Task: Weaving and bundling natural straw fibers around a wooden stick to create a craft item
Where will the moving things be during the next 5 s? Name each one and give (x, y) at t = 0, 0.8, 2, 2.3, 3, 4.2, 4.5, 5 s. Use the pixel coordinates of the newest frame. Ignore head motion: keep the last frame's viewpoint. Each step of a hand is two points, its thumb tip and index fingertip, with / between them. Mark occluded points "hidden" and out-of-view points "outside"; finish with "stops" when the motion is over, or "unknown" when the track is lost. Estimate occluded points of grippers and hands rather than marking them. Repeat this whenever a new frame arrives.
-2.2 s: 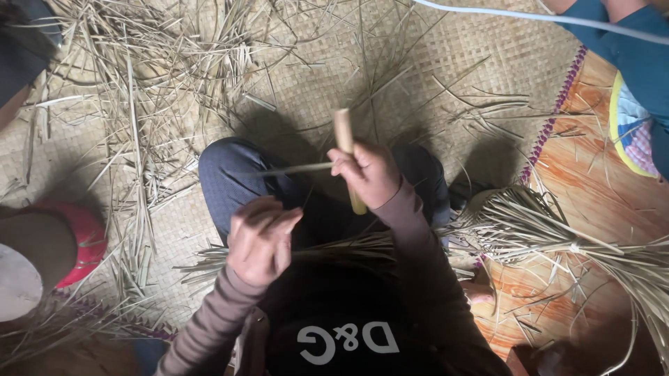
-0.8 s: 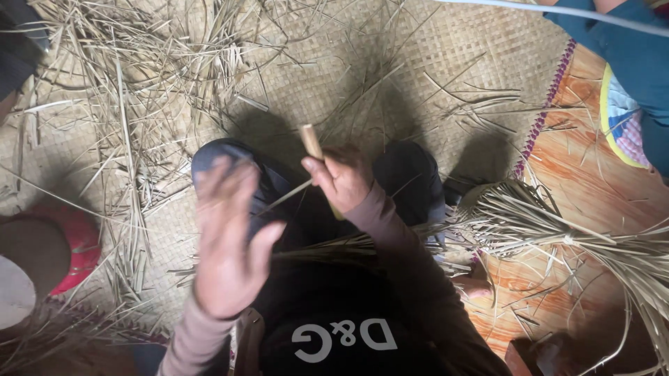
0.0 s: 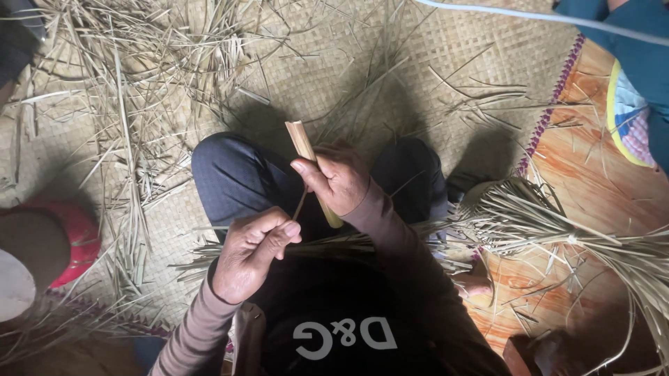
flat bamboo stick: (314, 174) (354, 167) (342, 153) (341, 159) (332, 173) (375, 186) (330, 175) (357, 145)
single straw strip: (300, 206) (310, 189) (288, 218) (247, 167) (312, 198) (182, 223) (219, 189) (300, 203)
left hand: (296, 223)/(291, 252) (277, 196)/(281, 193) (232, 293)/(227, 311) (92, 212)/(75, 164) (306, 203)/(311, 214) (293, 194)/(301, 195) (318, 194)/(318, 202) (236, 266)/(251, 263)
right hand: (293, 161)/(309, 181) (336, 147)/(344, 172) (326, 135)/(336, 159) (325, 143)/(335, 168) (309, 161)/(331, 179) (375, 163)/(352, 187) (313, 159)/(327, 172) (345, 127)/(359, 144)

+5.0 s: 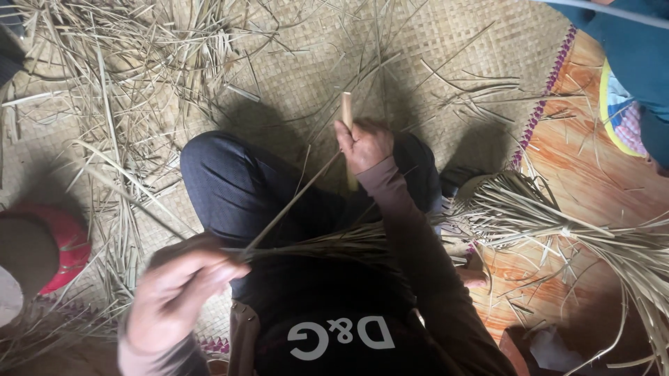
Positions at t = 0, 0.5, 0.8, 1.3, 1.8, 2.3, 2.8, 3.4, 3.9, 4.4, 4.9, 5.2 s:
flat bamboo stick: (349, 142) (354, 147) (309, 182) (315, 181) (341, 166) (397, 160) (317, 194) (320, 175) (366, 156) (367, 148) hidden hidden
single straw strip: (291, 204) (274, 178) (304, 191) (309, 196) (302, 184) (278, 164) (305, 175) (308, 185) (286, 177) (303, 178) (322, 178) (337, 163)
left hand: (224, 271)/(239, 267) (252, 216)/(259, 209) (308, 190)/(309, 200) (299, 195)/(301, 207) (261, 196)/(266, 201) (154, 178)/(160, 182) (275, 190)/(278, 188) (297, 193)/(294, 193) (213, 194)/(209, 191) (183, 174)/(183, 176) (308, 187)/(309, 189) (266, 192)/(268, 193)
right hand: (336, 124)/(351, 141) (348, 146)/(342, 155) (307, 189)/(309, 202) (318, 183)/(324, 201) (346, 165)/(344, 187) (414, 144)/(408, 167) (311, 191)/(307, 203) (320, 172)/(321, 195) (372, 148)/(369, 174) (367, 150)/(358, 158) (342, 164)/(338, 162) (432, 123)/(424, 121)

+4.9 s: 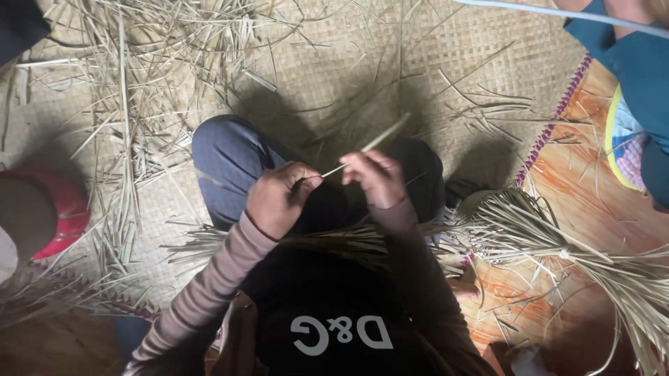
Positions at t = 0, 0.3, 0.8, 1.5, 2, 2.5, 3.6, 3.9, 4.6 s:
single straw strip: (332, 171) (349, 158) (326, 184) (304, 178) (322, 196) (321, 209) (321, 191) (318, 196) (307, 191)
left hand: (319, 178)/(320, 180) (277, 178)/(279, 179) (276, 184)/(280, 186) (276, 181)/(281, 175) (317, 199)/(315, 201) (328, 209)/(320, 213) (320, 193)/(319, 194) (314, 199)/(310, 202) (310, 198)/(309, 200)
right hand: (353, 160)/(349, 158) (446, 130)/(438, 128) (380, 165)/(375, 171) (334, 178)/(335, 178) (326, 194)/(328, 199) (329, 201)/(328, 213) (328, 188)/(324, 184) (324, 199)/(327, 199) (333, 184)/(334, 173)

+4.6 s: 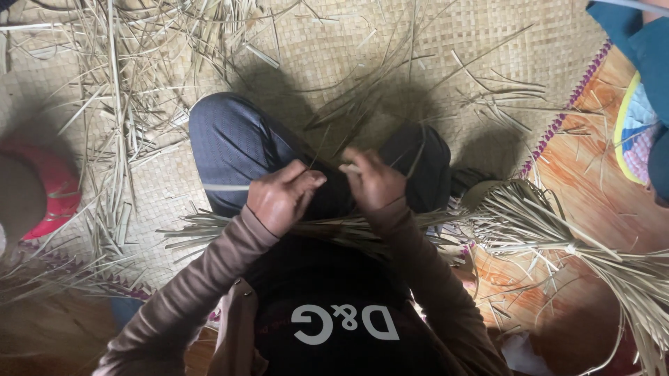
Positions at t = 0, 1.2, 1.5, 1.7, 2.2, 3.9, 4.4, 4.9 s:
single straw strip: (314, 178) (336, 146) (127, 124) (244, 166) (330, 191) (338, 144) (377, 174) (356, 164)
left hand: (318, 185)/(316, 188) (196, 154)/(193, 153) (125, 124)/(116, 123) (237, 159)/(216, 148) (339, 179)/(332, 162) (104, 117)/(124, 128) (358, 178)/(352, 174) (360, 172)/(362, 179)
right hand: (340, 170)/(342, 160) (476, 137)/(481, 146) (466, 147)/(463, 141) (391, 167)/(385, 166) (338, 180)/(332, 189) (409, 178)/(410, 190) (401, 184)/(398, 188) (381, 188)/(377, 190)

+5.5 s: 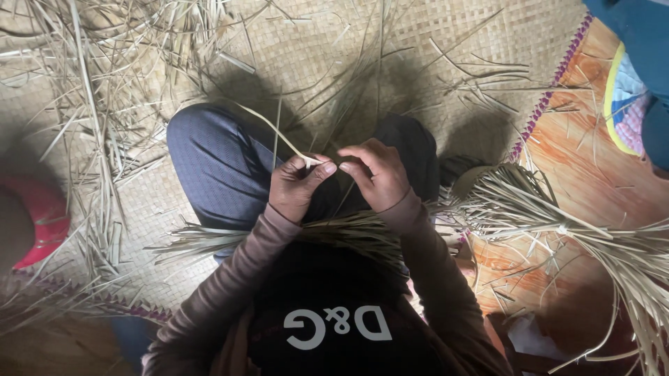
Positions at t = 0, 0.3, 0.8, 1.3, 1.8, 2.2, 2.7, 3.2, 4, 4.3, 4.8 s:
single straw strip: (298, 153) (291, 150) (291, 159) (296, 136) (317, 158) (322, 154) (314, 169) (301, 164) (307, 158) (347, 169) (310, 182)
left hand: (335, 163)/(328, 157) (334, 168)/(328, 163) (332, 182)/(328, 180) (327, 179)/(321, 174) (279, 135)/(274, 141) (275, 136)/(273, 137) (309, 166)/(305, 159) (259, 149)/(259, 156) (211, 146)/(213, 157) (304, 200)/(301, 200) (302, 187)/(300, 176)
right hand: (340, 168)/(337, 154) (335, 169)/(329, 169) (341, 133)/(335, 118) (319, 175)/(324, 174) (398, 194)/(399, 195) (402, 178)/(406, 165) (321, 178)/(321, 180) (355, 178)/(353, 183) (416, 165)/(417, 168) (350, 191)/(341, 192) (319, 179)/(316, 172)

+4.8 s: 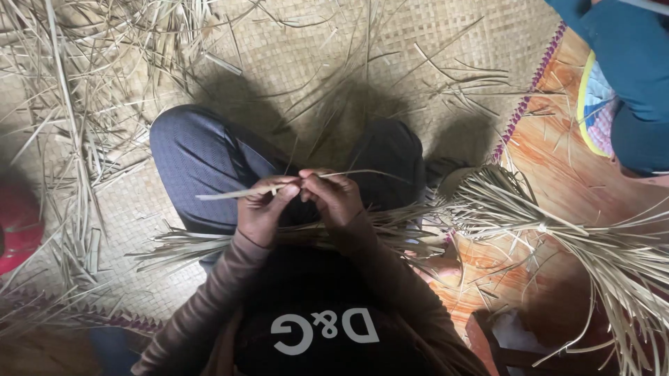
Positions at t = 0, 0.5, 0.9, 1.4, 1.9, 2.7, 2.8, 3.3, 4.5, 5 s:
single straw strip: (298, 181) (289, 172) (287, 167) (292, 161) (275, 186) (281, 174) (282, 178) (270, 187) (286, 183) (297, 184)
small tied straw bundle: (295, 234) (295, 234) (295, 234) (295, 234) (295, 234) (295, 234) (295, 234) (295, 234) (278, 233) (279, 227)
left hand: (290, 186)/(288, 175) (259, 168)/(260, 177) (248, 166)/(247, 171) (245, 162)/(245, 169) (314, 194)/(311, 200) (262, 179)/(289, 165) (266, 179)/(286, 166) (256, 182)/(256, 173) (244, 234)/(241, 230) (245, 230)/(244, 227)
right hand: (307, 178)/(304, 171) (329, 167)/(327, 169) (356, 158)/(354, 160) (418, 149)/(420, 151) (276, 184)/(276, 183) (293, 189)/(292, 184) (290, 189)/(290, 185) (281, 195)/(273, 183) (269, 237)/(272, 232) (268, 229)/(283, 224)

